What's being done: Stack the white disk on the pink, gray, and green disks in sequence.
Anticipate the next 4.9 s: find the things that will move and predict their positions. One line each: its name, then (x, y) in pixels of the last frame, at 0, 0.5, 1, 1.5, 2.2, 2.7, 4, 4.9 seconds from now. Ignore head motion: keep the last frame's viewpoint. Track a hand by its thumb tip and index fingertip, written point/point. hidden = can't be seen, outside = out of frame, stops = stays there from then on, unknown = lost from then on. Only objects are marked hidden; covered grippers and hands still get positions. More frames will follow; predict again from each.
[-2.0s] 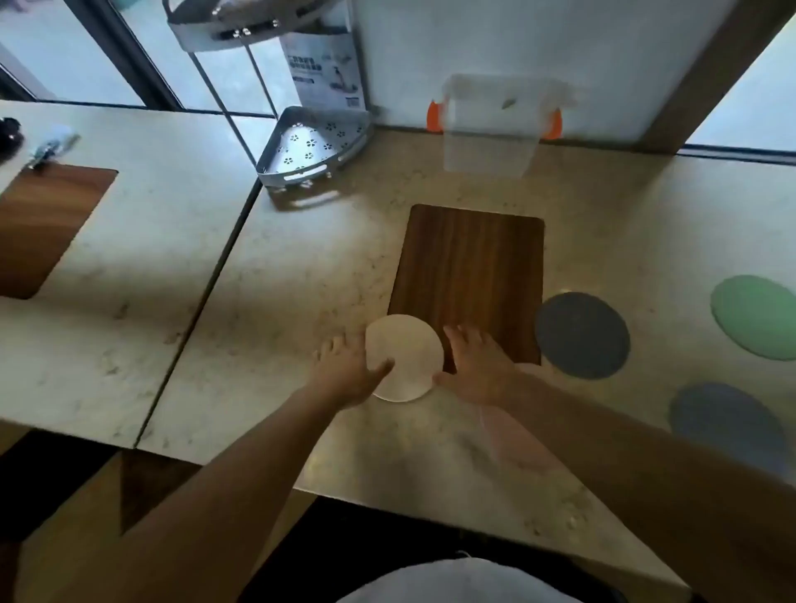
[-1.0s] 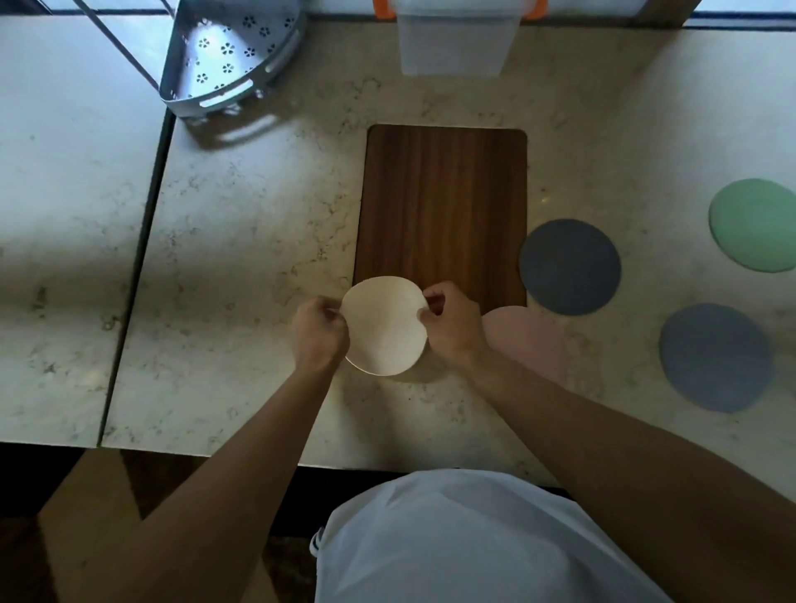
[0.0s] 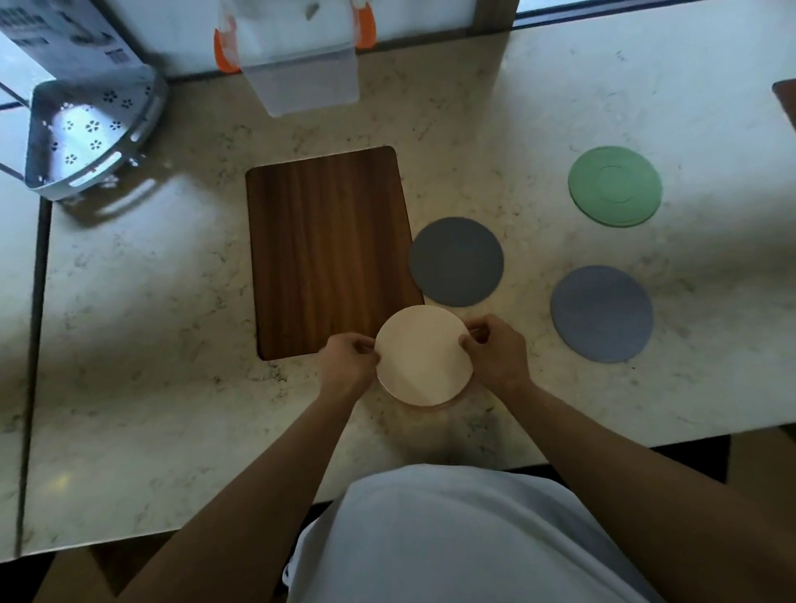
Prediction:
white disk: (424, 356) (425, 361) (422, 356) (424, 358) (440, 306) (465, 244) (462, 241) (493, 296)
left hand: (376, 353)/(377, 346) (375, 350)/(380, 352) (371, 340)/(373, 339) (376, 346)/(384, 350) (394, 295)/(394, 293) (423, 231)/(420, 229) (420, 232)/(415, 236) (450, 285)/(444, 290)
right hand: (462, 335)/(465, 327) (466, 338)/(470, 334) (468, 334)/(468, 329) (464, 336)/(468, 337) (476, 287)/(478, 281) (500, 222)/(503, 218) (499, 224)/(506, 219) (533, 282)/(540, 276)

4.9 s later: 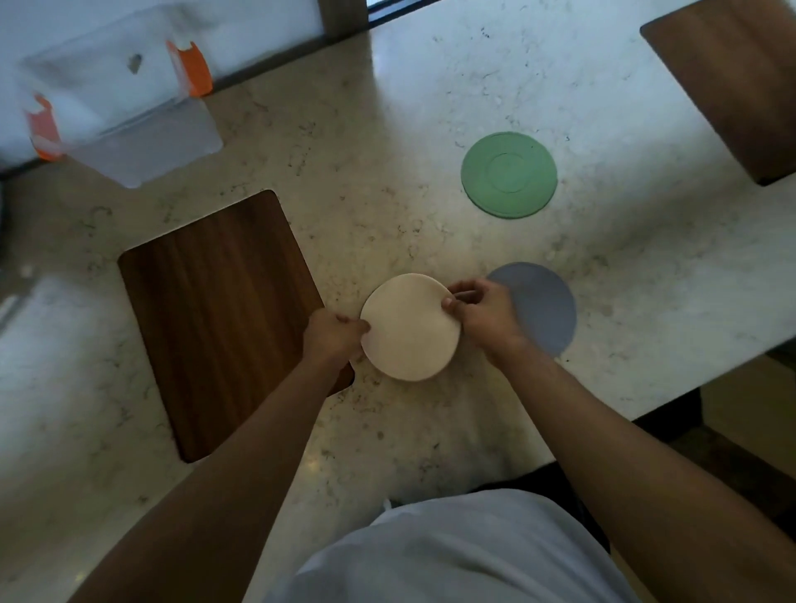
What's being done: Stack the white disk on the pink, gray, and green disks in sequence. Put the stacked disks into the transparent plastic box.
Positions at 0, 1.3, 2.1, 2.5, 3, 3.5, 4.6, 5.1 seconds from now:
white disk: (410, 327) (524, 310) (520, 293) (511, 196) (508, 174) (508, 176) (382, 291) (201, 321)
green disk: (509, 174) (509, 174) (509, 174) (509, 174) (509, 174) (510, 127) hidden hidden
left hand: (365, 326)/(361, 334) (487, 304)/(481, 311) (483, 281)/(479, 276) (470, 187)/(465, 183) (471, 162)/(468, 160) (473, 171)/(464, 170) (324, 292)/(316, 289) (132, 337)/(118, 331)
right hand: (445, 302)/(450, 296) (565, 291)/(576, 284) (553, 271)/(558, 266) (550, 172)/(552, 169) (549, 153)/(550, 153) (546, 156)/(554, 153) (413, 272)/(407, 265) (231, 281)/(234, 269)

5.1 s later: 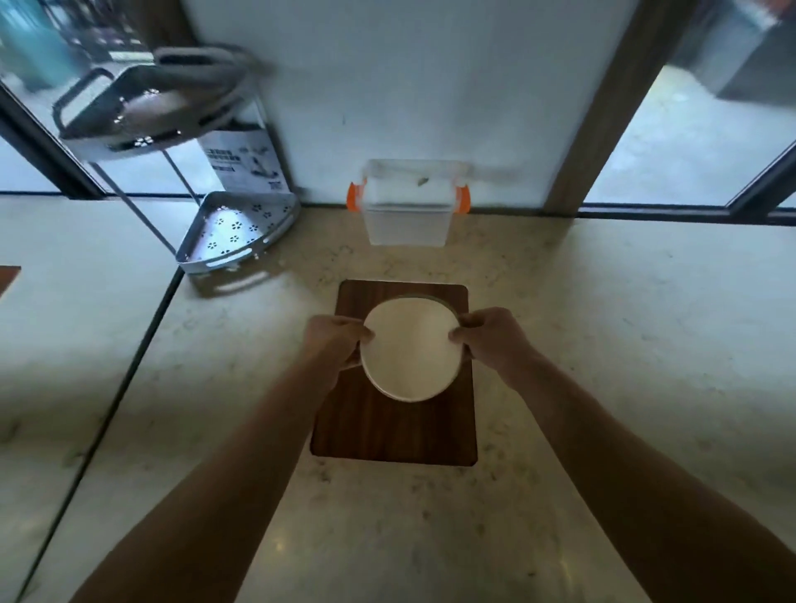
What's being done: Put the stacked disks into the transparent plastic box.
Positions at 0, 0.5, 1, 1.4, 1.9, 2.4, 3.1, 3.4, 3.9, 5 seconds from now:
white disk: (412, 349) (401, 207) (410, 166) (408, 173) (407, 184) stops
green disk: hidden (406, 164) (415, 140) (413, 148) stops
left hand: (371, 336)/(368, 328) (360, 209)/(359, 198) (377, 171)/(375, 161) (371, 175)/(376, 167) (370, 178)/(374, 172) (378, 171)/(377, 161) (378, 172)/(379, 159) (378, 169)/(379, 158) (367, 168)/(361, 158) (190, 120)/(172, 95)
right hand: (451, 334)/(451, 327) (442, 195)/(443, 184) (449, 166)/(446, 156) (440, 176)/(443, 164) (438, 180)/(444, 175) (433, 173)/(439, 163) (437, 172)/(441, 167) (435, 169)/(439, 165) (439, 173)/(446, 159) (274, 123)/(293, 105)

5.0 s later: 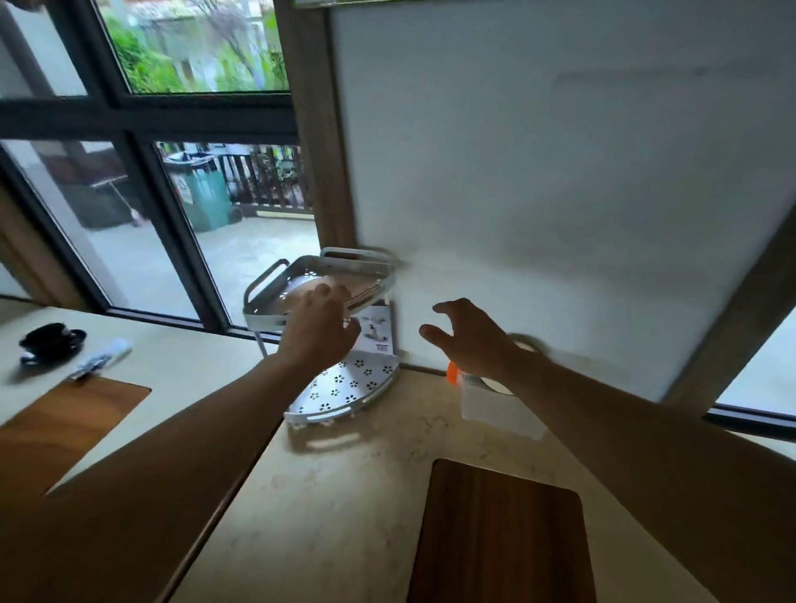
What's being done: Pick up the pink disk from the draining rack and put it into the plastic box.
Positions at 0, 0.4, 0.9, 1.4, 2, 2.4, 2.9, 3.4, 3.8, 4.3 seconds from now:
pink lettered disks with hanging tabs: (342, 288) (342, 288) (330, 295) (362, 292) (457, 341) (488, 373) (506, 350) (511, 359) (507, 364) (505, 367)
left hand: (356, 321)/(345, 299) (323, 314)/(317, 287) (325, 310)/(330, 298) (334, 308)/(343, 293) (398, 331)/(392, 291) (451, 338)/(449, 330) (482, 322)/(478, 322) (484, 334)/(485, 338) (483, 338)/(483, 338) (486, 348)/(487, 337)
right hand: (423, 329)/(436, 311) (358, 304)/(367, 326) (345, 300)/(342, 308) (357, 286)/(353, 293) (468, 319)/(483, 331) (525, 338)/(542, 352) (541, 319)/(547, 316) (538, 339)/(542, 337) (533, 348)/(537, 345) (530, 359)/(536, 347)

